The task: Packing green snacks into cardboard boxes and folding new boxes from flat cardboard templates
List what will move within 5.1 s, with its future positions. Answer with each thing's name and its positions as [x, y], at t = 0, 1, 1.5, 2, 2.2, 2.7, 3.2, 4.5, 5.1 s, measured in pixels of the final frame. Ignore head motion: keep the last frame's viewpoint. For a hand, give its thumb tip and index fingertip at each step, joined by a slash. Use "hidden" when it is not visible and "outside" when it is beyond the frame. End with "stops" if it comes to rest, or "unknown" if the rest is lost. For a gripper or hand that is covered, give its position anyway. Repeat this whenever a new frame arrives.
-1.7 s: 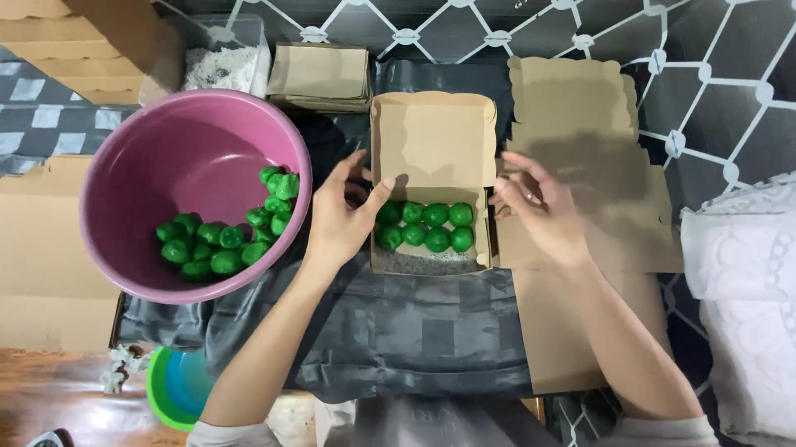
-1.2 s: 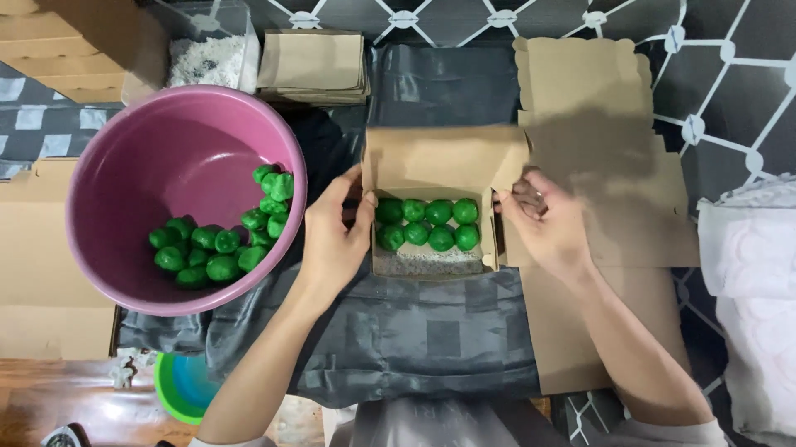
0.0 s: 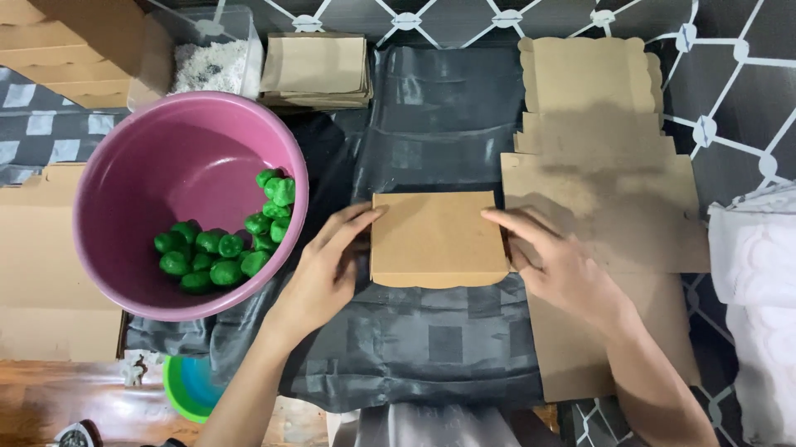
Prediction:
left hand: [346, 256]/[384, 207] [384, 278]/[382, 241] [388, 285]/[380, 238] [387, 284]/[385, 240] [379, 277]/[383, 244] [378, 277]/[384, 251] [380, 281]/[388, 251] [404, 238]/[365, 188] [393, 235]/[364, 194]
right hand: [515, 254]/[486, 217] [504, 278]/[492, 254] [504, 278]/[499, 254] [497, 288]/[499, 253] [498, 280]/[496, 254] [501, 278]/[495, 257] [497, 279]/[500, 257] [471, 239]/[477, 194] [487, 227]/[491, 185]

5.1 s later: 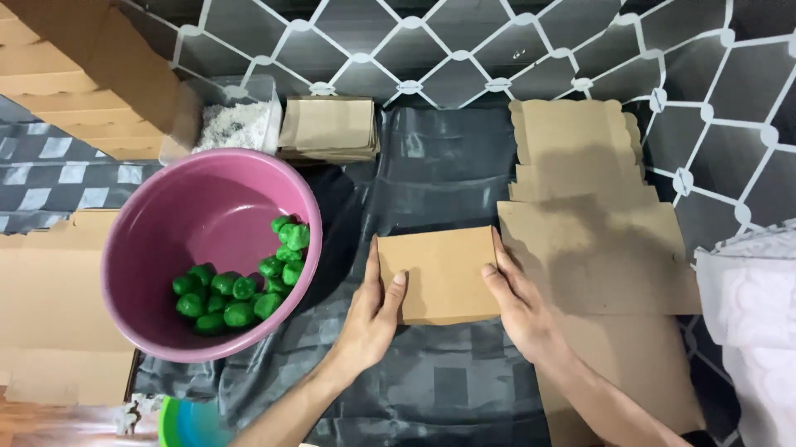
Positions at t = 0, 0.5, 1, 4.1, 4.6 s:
brown cardboard snack box: [438, 274] [447, 255] [436, 256] hidden hidden
left hand: [401, 274]/[373, 236] [376, 278]/[361, 252] [448, 283]/[403, 260] outside [349, 287]/[347, 265]
right hand: [488, 267]/[490, 228] [507, 249]/[511, 204] [491, 262]/[505, 213] [454, 295]/[439, 285] [454, 298]/[440, 295]

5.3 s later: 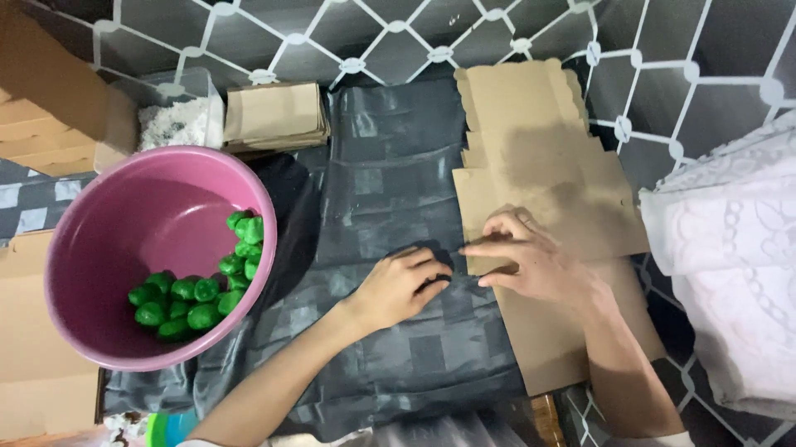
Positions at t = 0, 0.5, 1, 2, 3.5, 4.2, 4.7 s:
flat scalloped cardboard box template: [537, 171] [537, 171] [534, 169] [538, 167] [441, 211] [413, 228] [414, 226]
left hand: [444, 278]/[446, 273] [435, 274]/[440, 269] [435, 273]/[440, 268] [484, 332]/[489, 271] [458, 357]/[470, 328] [382, 363]/[370, 329] [351, 334]/[375, 321]
right hand: [475, 283]/[466, 252] [482, 269]/[474, 248] [484, 275]/[469, 248] [551, 200]/[550, 205] [417, 285]/[385, 262] [458, 336]/[429, 306] [487, 325]/[471, 284]

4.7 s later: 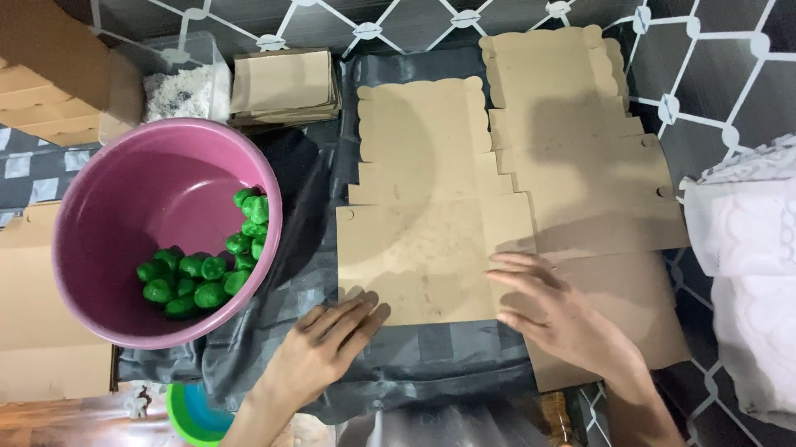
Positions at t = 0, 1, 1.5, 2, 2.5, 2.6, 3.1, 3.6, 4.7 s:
flat scalloped cardboard box template: [428, 211] [413, 208] [411, 215] [413, 210] [409, 200] stops
left hand: [357, 322]/[383, 310] [190, 203]/[217, 204] [147, 79]/[156, 71] [153, 35]/[163, 5] [406, 290]/[425, 289] [394, 283]/[417, 282] [349, 236]/[372, 236] [348, 243]/[374, 226] [352, 221]/[370, 217]
right hand: [501, 319]/[487, 275] [479, 312]/[442, 296] [481, 325]/[443, 305] [478, 308]/[451, 289] [465, 253]/[442, 226] [471, 249]/[442, 229] [465, 265]/[429, 269] [423, 279]/[393, 269] [420, 282]/[388, 270]

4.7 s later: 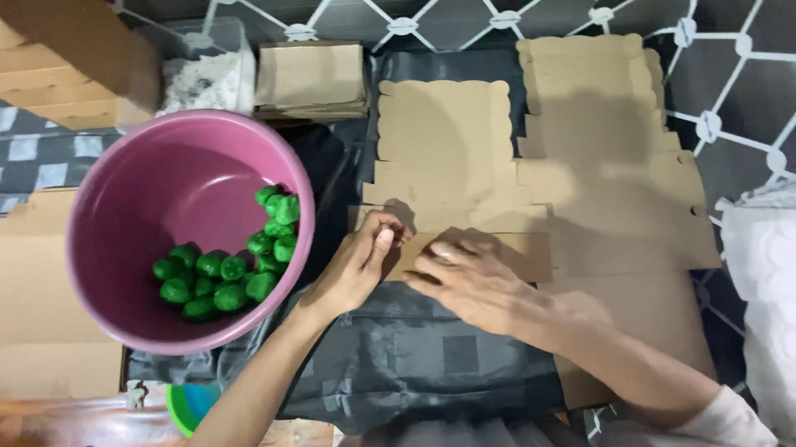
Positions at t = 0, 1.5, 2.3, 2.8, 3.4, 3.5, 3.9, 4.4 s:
left hand: [388, 228]/[405, 224] [387, 220]/[404, 227] [378, 224]/[403, 222] [384, 230]/[402, 233] [375, 224]/[400, 224] [378, 226]/[404, 226] [415, 263]/[411, 239] [443, 304]/[448, 291]
right hand: [449, 291]/[417, 278] [546, 307]/[518, 288] [393, 307]/[402, 286] [526, 311]/[506, 279] [379, 310]/[389, 290] [405, 307]/[399, 289] [527, 290]/[521, 268] [544, 300]/[537, 286]

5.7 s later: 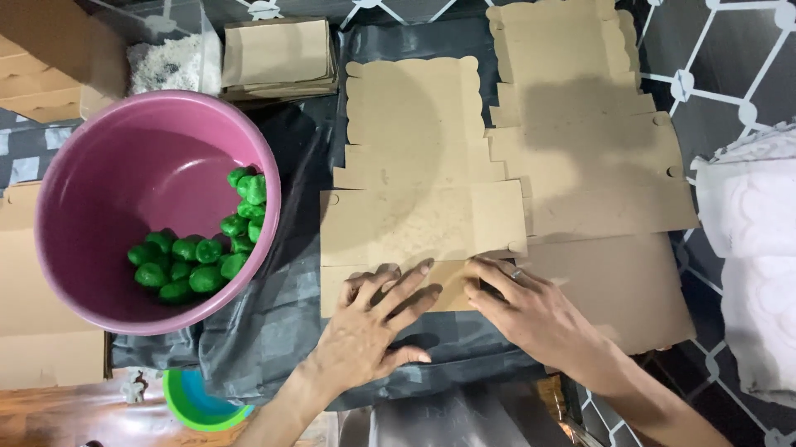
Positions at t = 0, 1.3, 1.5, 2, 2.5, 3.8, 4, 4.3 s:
left hand: [435, 359]/[436, 291] [434, 364]/[433, 297] [433, 364]/[431, 297] [432, 364]/[430, 297] [359, 315]/[309, 282] [412, 352]/[386, 321] [405, 357]/[371, 335] [401, 357]/[373, 340]
right hand: [486, 298]/[469, 285] [454, 352]/[466, 306] [460, 337]/[463, 293] [460, 338]/[465, 305] [451, 312]/[446, 275] [430, 294]/[371, 277] [423, 312]/[369, 300] [426, 303]/[373, 266]

